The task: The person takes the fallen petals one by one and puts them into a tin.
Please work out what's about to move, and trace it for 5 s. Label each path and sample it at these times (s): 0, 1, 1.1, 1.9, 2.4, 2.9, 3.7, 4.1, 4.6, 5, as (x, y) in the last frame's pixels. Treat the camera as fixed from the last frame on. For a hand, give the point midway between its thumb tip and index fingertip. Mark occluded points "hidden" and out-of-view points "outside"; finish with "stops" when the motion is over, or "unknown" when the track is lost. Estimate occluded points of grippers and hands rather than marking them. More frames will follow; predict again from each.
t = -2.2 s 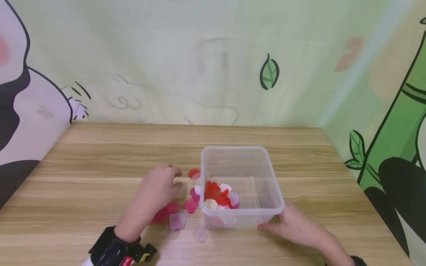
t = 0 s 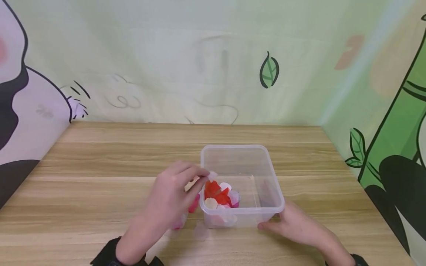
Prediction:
translucent pale pink petal: (211, 176) (212, 193) stops
bright pink petal: (173, 207) (173, 207) (173, 207) (173, 207) (173, 205) (175, 196) (193, 162) (212, 174) (219, 196) (219, 196)
left hand: (206, 175) (198, 169) (195, 168) (174, 196) (173, 196) (173, 187) (190, 164) (205, 174) (203, 171) (190, 172)

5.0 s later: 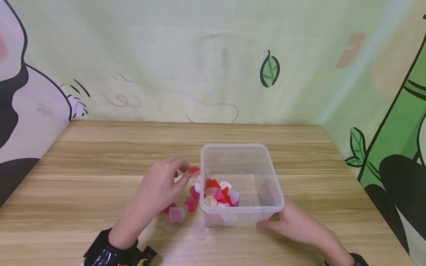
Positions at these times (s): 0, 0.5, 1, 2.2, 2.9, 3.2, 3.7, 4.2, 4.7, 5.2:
translucent lilac petal: (176, 214) (176, 214) (174, 214) (199, 164) (211, 202) stops
deep pink petal: (169, 208) (169, 208) (169, 208) (169, 208) (169, 208) (169, 208) (169, 208) (170, 202) (173, 195) (181, 170)
left hand: (190, 171) (172, 202) (173, 199) (191, 161) (204, 170) (192, 163) (173, 186) (170, 193) (173, 189) (181, 169)

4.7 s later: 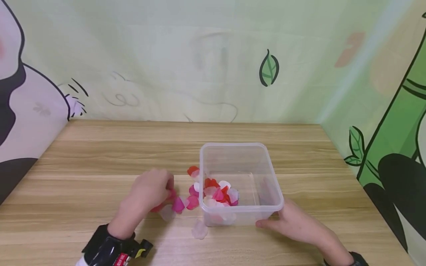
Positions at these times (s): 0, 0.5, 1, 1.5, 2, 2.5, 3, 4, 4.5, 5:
deep pink petal: (172, 195) (180, 170) (200, 168) (216, 184) (213, 206) (213, 206) (213, 206) (213, 206) (213, 206) hidden
magenta petal: (178, 205) (178, 205) (178, 205) (178, 205) (178, 205) (178, 205) (177, 206) (185, 167) (209, 174) (212, 202)
left hand: (173, 189) (180, 168) (197, 164) (210, 176) (193, 171) (179, 195) (176, 194) (183, 164) (202, 171) (207, 176)

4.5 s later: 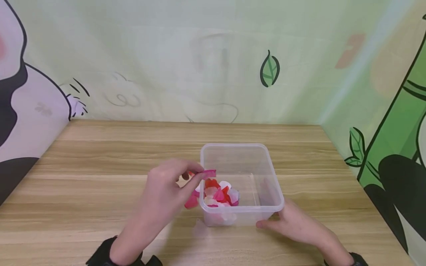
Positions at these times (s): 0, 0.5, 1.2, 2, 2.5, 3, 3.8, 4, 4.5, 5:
magenta petal: (210, 174) (211, 202) stops
translucent pale pink petal: (200, 230) (200, 230) (200, 230) (200, 230) (199, 227) (195, 221) (196, 172) (205, 172) (221, 203) (221, 203)
left hand: (203, 171) (207, 176) (191, 195) (200, 214) (199, 210) (195, 209) (191, 167) (199, 168) (212, 178) (197, 167)

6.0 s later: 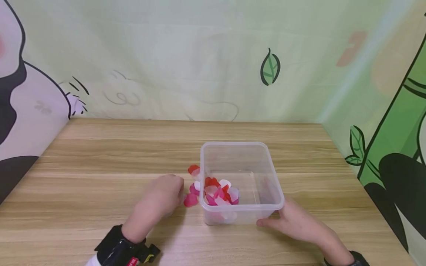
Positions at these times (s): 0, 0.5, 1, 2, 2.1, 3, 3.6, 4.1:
translucent whitish petal: (181, 198) hidden hidden (184, 161) (186, 160) (226, 194) stops
round hot pink petal: (190, 199) (186, 197) (180, 187) (183, 191) stops
left hand: (179, 191) (180, 188) (176, 179) (186, 163) (188, 162) (209, 171) (188, 175) (184, 189)

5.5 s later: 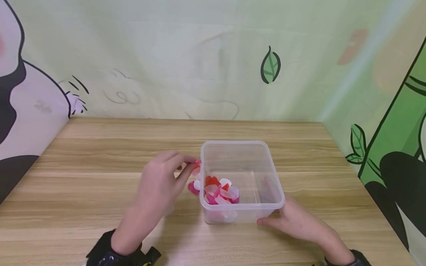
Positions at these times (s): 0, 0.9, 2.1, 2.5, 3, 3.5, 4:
round hot pink petal: (197, 163) (213, 195) stops
coral pink petal: hidden hidden (158, 203) (158, 202) (164, 179) (186, 160) (211, 175)
left hand: (195, 162) (206, 172) (156, 190) (157, 188) (164, 177) (187, 158) (209, 171)

